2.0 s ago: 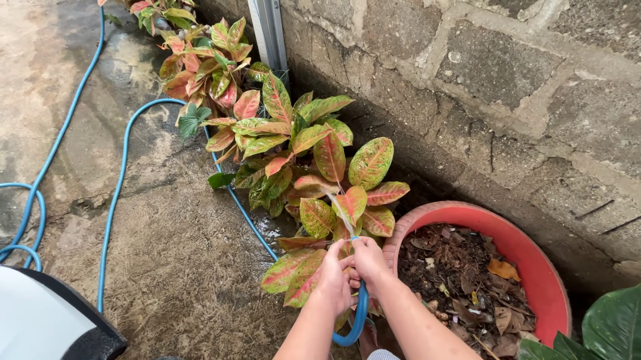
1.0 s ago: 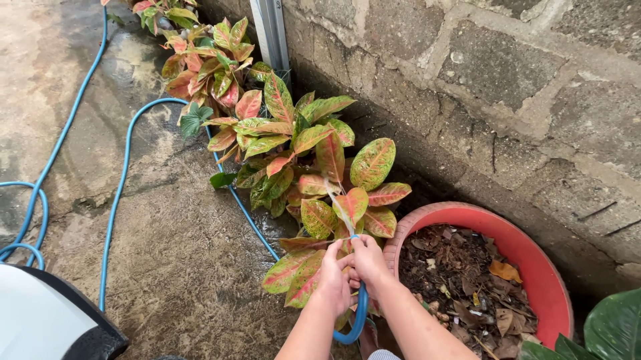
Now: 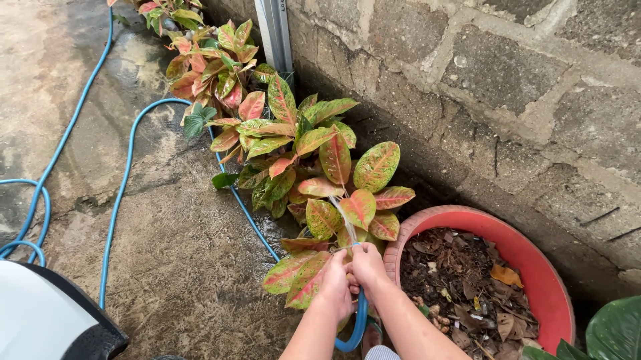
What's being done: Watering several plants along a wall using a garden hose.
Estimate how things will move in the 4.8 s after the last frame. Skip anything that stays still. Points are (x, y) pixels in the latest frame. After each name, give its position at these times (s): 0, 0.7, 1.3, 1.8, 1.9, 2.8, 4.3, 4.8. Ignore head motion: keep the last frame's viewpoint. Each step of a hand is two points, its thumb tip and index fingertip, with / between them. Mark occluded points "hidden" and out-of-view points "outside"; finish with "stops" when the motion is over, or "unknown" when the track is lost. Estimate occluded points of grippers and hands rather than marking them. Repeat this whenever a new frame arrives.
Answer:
blue garden hose: (362, 308) (365, 301) (369, 299) (359, 294) (354, 293) (354, 287) (359, 279) (373, 294)
left hand: (344, 250)/(357, 270) (348, 247)/(363, 261) (352, 242)/(369, 256) (337, 237)/(356, 252) (334, 237)/(353, 253) (333, 235)/(352, 251) (334, 222)/(352, 242) (336, 235)/(367, 252)
right hand: (355, 245)/(353, 248) (356, 240)/(354, 242) (357, 239)/(353, 241) (346, 235)/(343, 238) (345, 234)/(343, 236) (346, 232)/(345, 233) (350, 222)/(346, 227) (361, 234)/(357, 233)

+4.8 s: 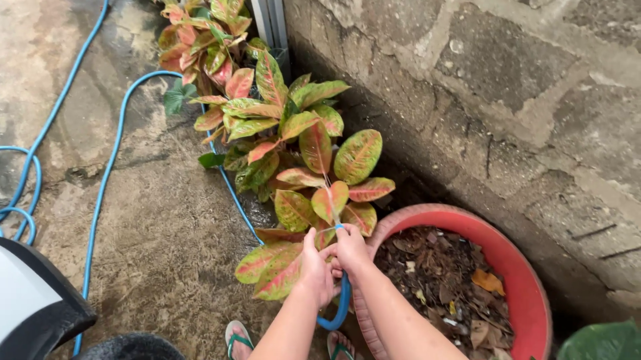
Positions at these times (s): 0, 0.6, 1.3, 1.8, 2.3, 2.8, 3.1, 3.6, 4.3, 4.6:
blue garden hose: (346, 292) (355, 305) (349, 308) (345, 302) (346, 301) (348, 302) (345, 301) (343, 298) (315, 281) (308, 279)
left hand: (312, 229)/(343, 249) (316, 243)/(353, 262) (314, 246)/(350, 261) (317, 238)/(350, 257) (321, 237)/(351, 260) (318, 238)/(350, 258) (320, 236)/(347, 259) (313, 237)/(340, 261) (281, 217)/(312, 245) (280, 210)/(293, 242)
right hand: (340, 229)/(338, 227) (346, 241)/(343, 242) (343, 243)/(342, 242) (344, 236)/(342, 235) (344, 236)/(342, 237) (345, 236)/(342, 237) (346, 234)/(341, 236) (339, 235)/(335, 237) (314, 221)/(310, 224) (303, 218)/(300, 221)

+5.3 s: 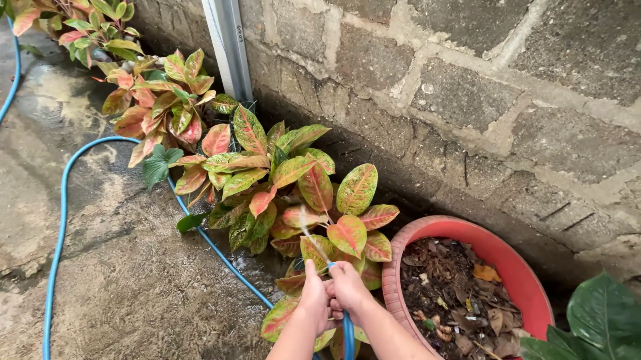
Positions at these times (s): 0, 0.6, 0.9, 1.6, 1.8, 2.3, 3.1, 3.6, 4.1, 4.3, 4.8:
blue garden hose: (349, 332) (342, 338) (341, 339) (345, 349) (348, 351) (363, 356) outside outside (394, 359) (393, 352) outside
left hand: (306, 258)/(331, 291) (314, 266)/(342, 296) (310, 270)/(338, 301) (320, 278)/(338, 314) (322, 276)/(345, 312) (330, 283)/(353, 320) (371, 332)/outside unknown
right hand: (333, 265)/(329, 269) (337, 274)/(336, 275) (335, 277)/(333, 278) (346, 288)/(342, 290) (347, 288)/(343, 291) (355, 292)/(349, 295) (398, 304)/(394, 304) (386, 300)/(385, 303) (383, 298)/(379, 305) (388, 292)/(380, 290) (386, 294)/(382, 293)

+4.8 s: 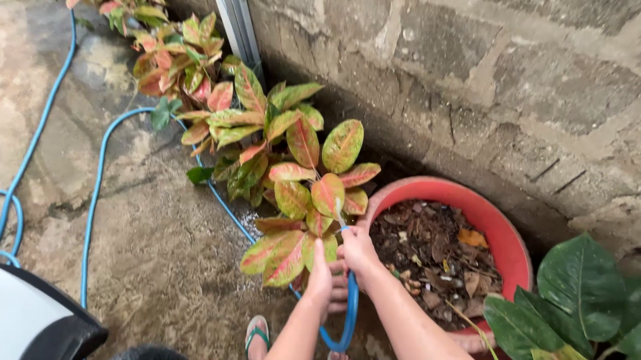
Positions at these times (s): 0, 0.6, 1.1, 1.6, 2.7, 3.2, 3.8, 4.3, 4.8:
blue garden hose: (353, 295) (359, 297) (360, 272) (359, 271) (363, 292) (355, 302) stops
left hand: (316, 241)/(353, 267) (328, 231)/(357, 254) (321, 204)/(351, 227) (310, 205)/(330, 222) (295, 231)/(317, 241) (268, 252)/(292, 256) (275, 251)/(298, 255) (296, 243)/(313, 252) (340, 260)/(373, 298)
right hand: (345, 228)/(344, 230) (347, 229)/(346, 231) (350, 205)/(344, 212) (346, 206)/(341, 211) (352, 225)/(347, 229) (347, 235)/(343, 237) stops

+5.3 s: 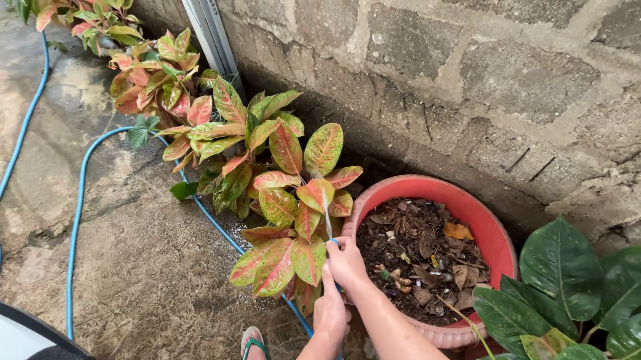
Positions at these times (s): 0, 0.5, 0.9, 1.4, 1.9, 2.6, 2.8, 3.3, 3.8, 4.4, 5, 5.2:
blue garden hose: (339, 288) (335, 295) (334, 299) (340, 310) (348, 312) (346, 312) (344, 311) (350, 317) (346, 320) (350, 321) (340, 314) (341, 316)
left hand: (322, 265)/(342, 307) (318, 274)/(344, 318) (316, 277)/(343, 319) (299, 258)/(327, 276) stops
right hand: (330, 242)/(334, 242) (328, 249)/(332, 251) (326, 252)/(328, 256) (340, 240)/(340, 244) (341, 248)/(340, 251) (336, 250)/(335, 255) (338, 248)/(337, 253) (343, 255)/(343, 261) (335, 259)/(337, 264) (343, 257)/(343, 263) (333, 247)/(334, 250) (327, 250)/(327, 258)

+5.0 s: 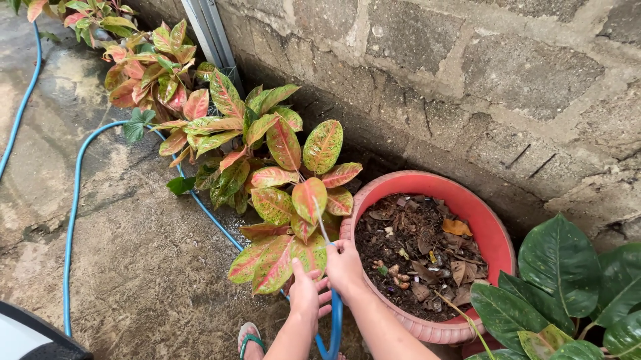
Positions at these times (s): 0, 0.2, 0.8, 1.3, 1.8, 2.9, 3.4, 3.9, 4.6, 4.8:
blue garden hose: (337, 312) (338, 314) (337, 316) (335, 316) (336, 315) (335, 294) (336, 293) (339, 296) stops
left hand: (296, 259)/(320, 272) (295, 259)/(320, 272) (290, 257)/(319, 269) (290, 257)/(317, 268) (292, 258)/(320, 270) (314, 247)/(352, 265) (315, 245)/(352, 270) (313, 243)/(347, 266) (311, 243)/(345, 266) (309, 244)/(345, 260)
right hand: (330, 245)/(331, 248) (324, 248)/(324, 256) (315, 257)/(318, 260) (314, 255)/(318, 259) (315, 255)/(318, 260) (329, 228)/(330, 232) (329, 229)/(331, 232) (332, 232)/(334, 237) stops

